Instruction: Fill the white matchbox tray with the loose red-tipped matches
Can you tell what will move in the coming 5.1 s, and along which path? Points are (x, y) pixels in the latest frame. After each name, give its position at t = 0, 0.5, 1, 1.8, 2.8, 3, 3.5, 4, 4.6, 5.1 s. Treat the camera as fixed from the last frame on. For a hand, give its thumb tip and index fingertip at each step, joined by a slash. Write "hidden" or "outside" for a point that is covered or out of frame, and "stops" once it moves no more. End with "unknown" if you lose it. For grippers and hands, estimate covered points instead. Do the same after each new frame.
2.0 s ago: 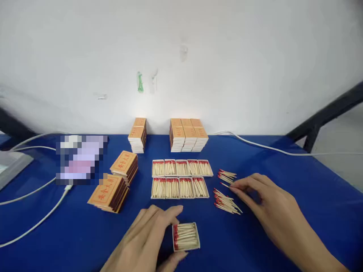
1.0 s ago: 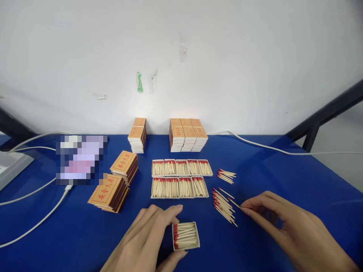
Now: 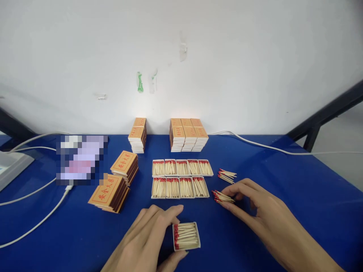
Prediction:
bunch of red-tipped matches: (223, 197) (226, 197) (232, 195) (188, 236) (186, 235) (186, 231) (184, 234) (185, 238) (186, 243) hidden
right hand: (220, 196)/(220, 197) (223, 194)/(226, 202) (231, 193)/(233, 201) (198, 230)/(191, 242) (195, 232)/(194, 240) (195, 231)/(191, 238) (195, 232)/(188, 232) (196, 240)/(190, 248) (197, 250)/(192, 251) (239, 207)/(235, 205)

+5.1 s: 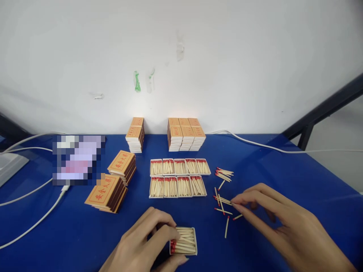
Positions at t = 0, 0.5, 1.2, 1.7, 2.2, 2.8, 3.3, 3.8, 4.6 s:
small bunch of red-tipped matches: (223, 200) (223, 200) (223, 201) (222, 201) (223, 202) (223, 202) (223, 202) (223, 202) (222, 210)
red-tipped match: (238, 217) (238, 217) (238, 217) (238, 217) (238, 217) (238, 217) (235, 227) (218, 230) hidden
red-tipped match: (227, 227) (226, 230) (220, 246) (220, 246) (220, 246) (220, 246) (220, 246) (218, 230) hidden
red-tipped match: (223, 211) (221, 214) (217, 220) (217, 220) (216, 221) (220, 210) (222, 211) (222, 211) hidden
red-tipped match: (217, 196) (218, 206) (212, 215) (212, 215) (212, 215) (220, 209) (225, 209) (225, 209) hidden
right hand: (236, 205)/(232, 203) (231, 200)/(217, 210) (232, 202)/(225, 202) (228, 198)/(226, 202) (220, 213)/(228, 217) (231, 210)/(221, 208) (241, 229)/(236, 227) (229, 233)/(218, 236) (234, 213)/(218, 213)

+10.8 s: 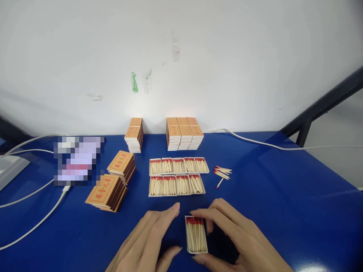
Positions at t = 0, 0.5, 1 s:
white matchbox tray: (196, 235) (217, 204) (212, 186)
left hand: (172, 240)/(182, 209) (175, 240)/(183, 207) (180, 223)/(184, 209)
right hand: (199, 245)/(191, 215) (214, 212)/(210, 190) (212, 193)/(207, 176)

